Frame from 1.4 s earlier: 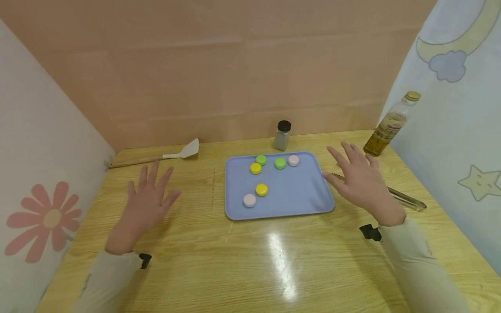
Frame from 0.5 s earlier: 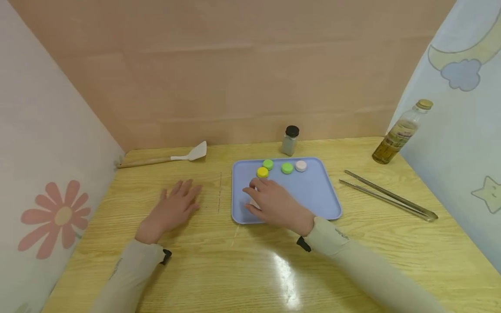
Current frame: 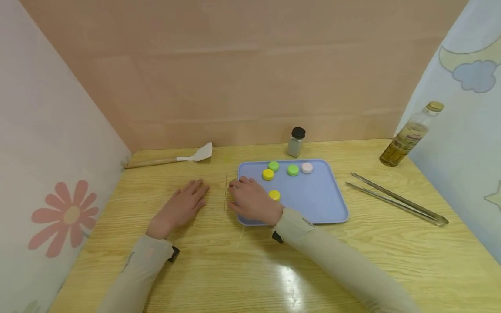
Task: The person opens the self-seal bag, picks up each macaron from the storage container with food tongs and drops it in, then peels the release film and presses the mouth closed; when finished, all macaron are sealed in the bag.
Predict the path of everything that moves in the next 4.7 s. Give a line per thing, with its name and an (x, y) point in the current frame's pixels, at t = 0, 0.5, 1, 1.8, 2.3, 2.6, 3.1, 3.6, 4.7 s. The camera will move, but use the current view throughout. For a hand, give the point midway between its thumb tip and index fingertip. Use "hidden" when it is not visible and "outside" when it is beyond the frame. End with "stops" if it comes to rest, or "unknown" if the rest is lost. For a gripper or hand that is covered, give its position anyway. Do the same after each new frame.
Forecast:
right hand: (232, 200) (226, 199) (224, 199) (224, 199) (225, 201) (225, 201) (225, 201) (225, 199) (220, 202)

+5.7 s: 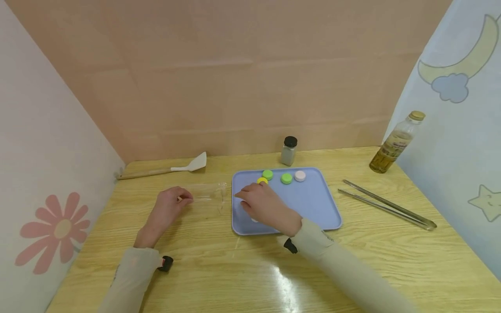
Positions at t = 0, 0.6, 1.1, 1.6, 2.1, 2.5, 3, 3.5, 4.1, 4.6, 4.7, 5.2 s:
right hand: (242, 202) (287, 213) (335, 219) (391, 223) (435, 229) (451, 229) (435, 224) (418, 218) (407, 215) (406, 216) (405, 216) (410, 216)

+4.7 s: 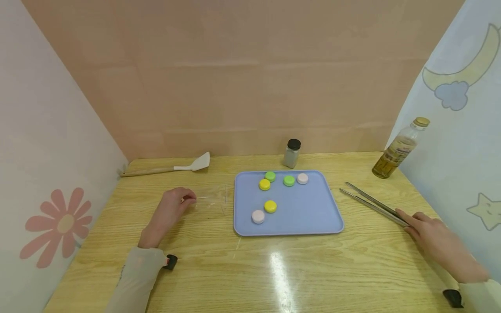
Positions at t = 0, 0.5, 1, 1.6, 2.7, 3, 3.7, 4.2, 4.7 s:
metal food tongs: (386, 209) (388, 210) (391, 210) (390, 211) (341, 220) (330, 218) (316, 215) (313, 215) (312, 214)
right hand: (408, 222) (412, 222) (416, 220) (415, 217) (366, 226) (354, 225) (336, 224) (332, 221) (333, 220)

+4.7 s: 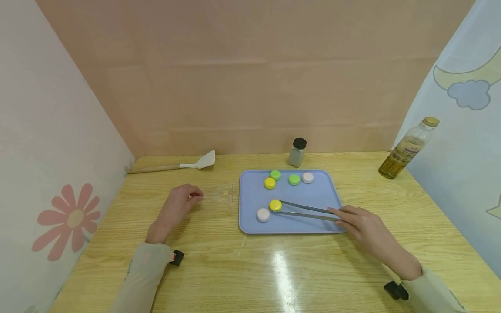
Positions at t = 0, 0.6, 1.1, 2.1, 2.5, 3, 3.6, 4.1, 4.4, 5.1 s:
metal food tongs: (318, 213) (315, 206) (286, 199) (253, 197) (246, 197) (240, 195) (235, 193) (234, 195) (239, 196) (266, 201)
yellow macaron: (275, 205) (271, 198) (242, 196) (211, 199) (206, 198) (195, 196) (192, 194) stops
right hand: (338, 220) (335, 213) (300, 203) (264, 200) (256, 198) (251, 196) (244, 195) (244, 197) (250, 198) (279, 205)

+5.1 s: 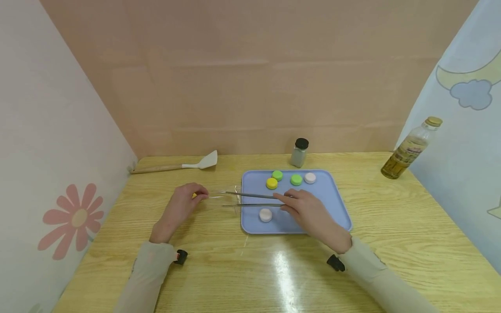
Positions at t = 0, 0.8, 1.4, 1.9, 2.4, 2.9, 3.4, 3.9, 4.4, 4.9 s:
metal food tongs: (268, 201) (303, 211) (321, 219) (319, 224) (310, 222) (307, 219) (303, 214) (282, 203) (259, 202) (245, 205)
pale pink macaron: (265, 215) (265, 215) (265, 215) (265, 215) (265, 215) (265, 214) (259, 209) (240, 199) (218, 205) (203, 209)
right hand: (282, 205) (322, 218) (343, 227) (339, 232) (328, 229) (327, 226) (321, 220) (297, 207) (272, 207) (256, 207)

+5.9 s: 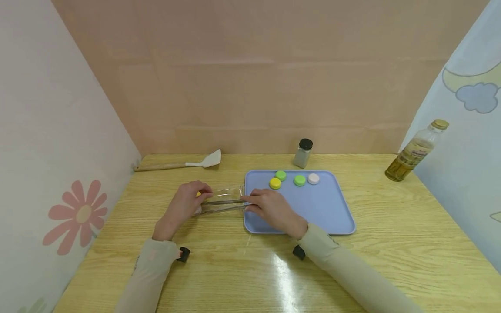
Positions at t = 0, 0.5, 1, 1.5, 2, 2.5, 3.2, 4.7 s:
metal food tongs: (236, 204) (244, 204) (271, 203) (309, 204) (328, 204) (321, 200) (312, 196) (278, 202)
yellow macaron: (275, 183) (275, 183) (275, 183) (275, 183) (275, 183) (275, 183) (273, 185) (236, 199)
right hand: (245, 207) (257, 207) (285, 207) (325, 211) (344, 212) (335, 207) (325, 202) (292, 206)

